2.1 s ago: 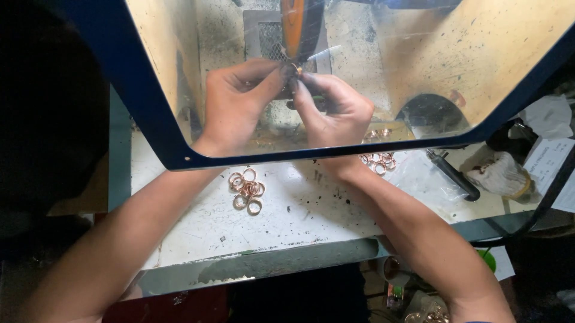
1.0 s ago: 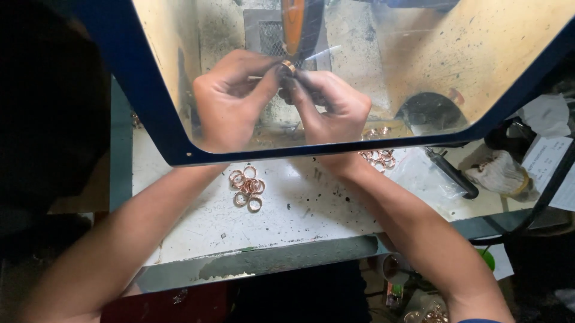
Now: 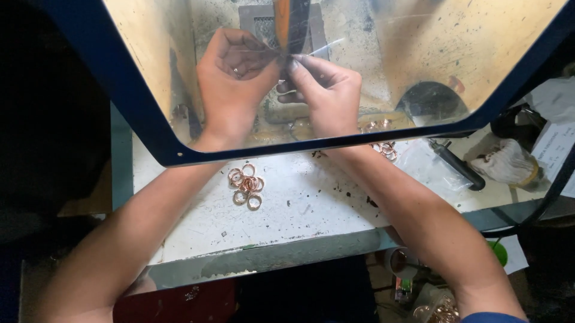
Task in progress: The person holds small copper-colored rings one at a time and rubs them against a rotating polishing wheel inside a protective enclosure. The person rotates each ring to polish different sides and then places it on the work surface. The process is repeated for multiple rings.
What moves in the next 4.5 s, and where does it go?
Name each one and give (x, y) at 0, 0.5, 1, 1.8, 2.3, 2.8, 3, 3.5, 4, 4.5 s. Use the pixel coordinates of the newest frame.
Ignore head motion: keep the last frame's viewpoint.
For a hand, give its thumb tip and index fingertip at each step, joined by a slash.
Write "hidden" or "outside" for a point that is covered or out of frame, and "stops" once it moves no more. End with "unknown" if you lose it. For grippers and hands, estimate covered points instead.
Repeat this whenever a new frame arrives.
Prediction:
copper-colored ring: (284, 58) (278, 59) (286, 69) (286, 61) (285, 76) (287, 78) (284, 75) (286, 62) (284, 60) (278, 58)
left hand: (281, 60)/(259, 47) (279, 57)/(252, 45) (278, 78)/(274, 62) (279, 63)/(281, 54) (280, 87)/(273, 68) (284, 91)/(287, 72) (282, 88)/(283, 71) (276, 62)/(282, 56) (274, 60)/(282, 54) (268, 64)/(270, 52)
right hand: (287, 65)/(284, 57) (281, 63)/(278, 52) (292, 81)/(288, 67) (291, 62)/(280, 69) (287, 89)/(284, 73) (284, 90)/(292, 63) (286, 88)/(289, 63) (288, 67)/(280, 62) (287, 61)/(279, 63) (282, 69)/(271, 75)

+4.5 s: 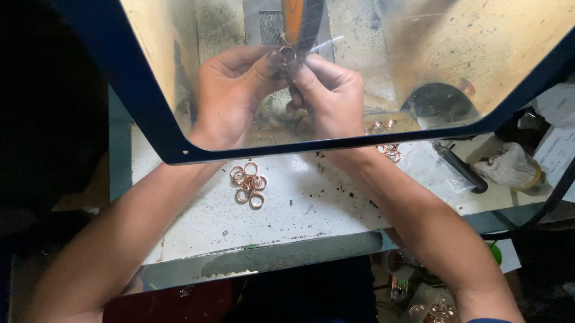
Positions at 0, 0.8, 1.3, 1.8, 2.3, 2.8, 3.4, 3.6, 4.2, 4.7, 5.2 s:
copper-colored ring: (287, 55) (294, 61) (292, 73) (290, 56) (294, 60) (289, 58) (294, 64) (296, 56) (286, 68) (298, 82) (294, 62)
left hand: (277, 61)/(279, 48) (285, 62)/(289, 51) (288, 79)/(291, 53) (282, 53)/(281, 47) (291, 59)/(286, 60) (277, 49)/(279, 45) (283, 69)/(283, 63) (281, 58)/(282, 56) (281, 66)/(280, 48) (296, 95)/(293, 73) (295, 65)/(289, 61)
right hand: (291, 66)/(279, 72) (298, 65)/(287, 62) (294, 85)/(286, 69) (291, 63)/(281, 54) (303, 63)/(291, 56) (292, 68)/(283, 63) (303, 66)/(293, 65) (304, 62)/(293, 60) (287, 79)/(284, 65) (306, 78)/(298, 78) (298, 74)/(293, 61)

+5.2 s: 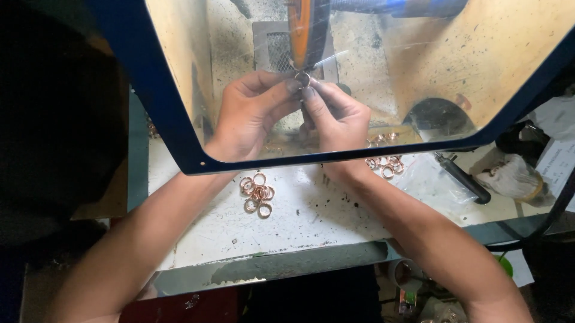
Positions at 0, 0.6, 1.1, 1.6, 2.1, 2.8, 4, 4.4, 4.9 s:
copper-colored ring: (302, 81) (297, 77) (301, 87) (296, 79) (299, 79) (286, 72) (272, 82) (275, 81) (286, 83)
green polishing compound bar: hidden hidden hidden hidden hidden hidden (290, 99) (313, 95) (317, 105)
left hand: (303, 83)/(297, 79) (288, 73)/(284, 63) (299, 92)/(295, 83) (299, 83)/(294, 69) (297, 75)/(290, 67) (285, 74)/(277, 61) (273, 83)/(271, 65) (275, 82)/(266, 65) (291, 82)/(278, 66)
right hand: (305, 91)/(301, 80) (297, 88)/(287, 71) (307, 94)/(300, 80) (299, 91)/(295, 77) (303, 84)/(296, 74) (302, 85)/(295, 76) (293, 90)/(287, 82) (302, 90)/(308, 69) (320, 109)/(314, 91)

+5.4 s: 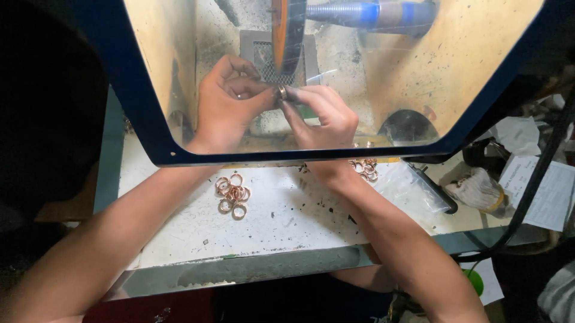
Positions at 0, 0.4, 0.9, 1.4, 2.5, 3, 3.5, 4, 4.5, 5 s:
copper-colored ring: (281, 93) (277, 82) (277, 78) (274, 79) (274, 93) (282, 81) (282, 81) (282, 81) (278, 81) (281, 88)
left hand: (281, 92)/(258, 73) (274, 79)/(245, 53) (277, 75)/(248, 57) (273, 74)/(248, 61) (271, 90)/(273, 85) (276, 78)/(284, 82) (274, 78)/(281, 84) (275, 80)/(281, 85) (272, 80)/(276, 84) (275, 90)/(268, 73)
right hand: (280, 98)/(283, 91) (280, 85)/(281, 83) (279, 81)/(281, 80) (280, 78)/(283, 80) (275, 97)/(282, 89) (284, 89)/(286, 82) (280, 85)/(284, 78) (281, 85)/(285, 78) (277, 84)/(280, 77) (280, 94)/(282, 89)

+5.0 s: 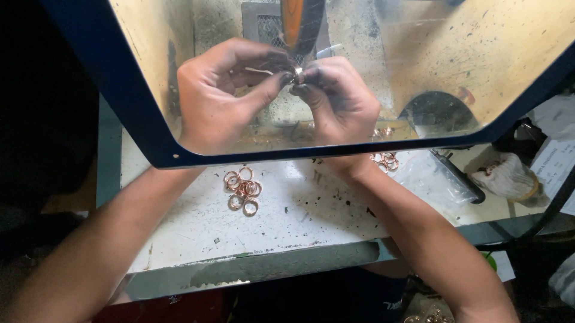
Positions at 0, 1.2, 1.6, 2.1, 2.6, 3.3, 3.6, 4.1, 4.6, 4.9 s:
left hand: (291, 77)/(283, 56) (292, 60)/(273, 48) (292, 61)/(274, 50) (292, 64)/(277, 56) (291, 65)/(276, 59) (291, 66)/(275, 59) (292, 74)/(276, 56) (293, 78)/(294, 72) (292, 63)/(296, 72) (291, 64)/(296, 73)
right hand: (296, 81)/(299, 75) (293, 68)/(298, 69) (289, 73)/(295, 65) (296, 68)/(301, 66) (297, 68)/(300, 67) (296, 64)/(300, 68) (295, 77)/(297, 73) (296, 93)/(303, 80) (295, 70)/(300, 63) (296, 67)/(300, 68)

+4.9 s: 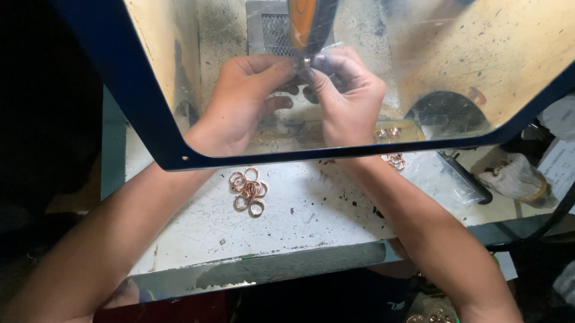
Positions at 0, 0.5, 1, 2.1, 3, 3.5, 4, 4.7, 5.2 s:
left hand: (298, 62)/(303, 72) (296, 61)/(301, 71) (299, 61)/(307, 67) (299, 62)/(306, 67) (292, 69)/(299, 61) (297, 89)/(292, 60) (294, 68)/(290, 52) (285, 68)/(285, 60) (281, 66)/(285, 64)
right hand: (303, 65)/(307, 67) (296, 72)/(299, 61) (307, 64)/(305, 66) (301, 68)/(305, 62) (306, 70)/(302, 67) (309, 81)/(307, 68) (305, 66)/(297, 58) (332, 151)/(326, 152) (263, 193)/(256, 192)

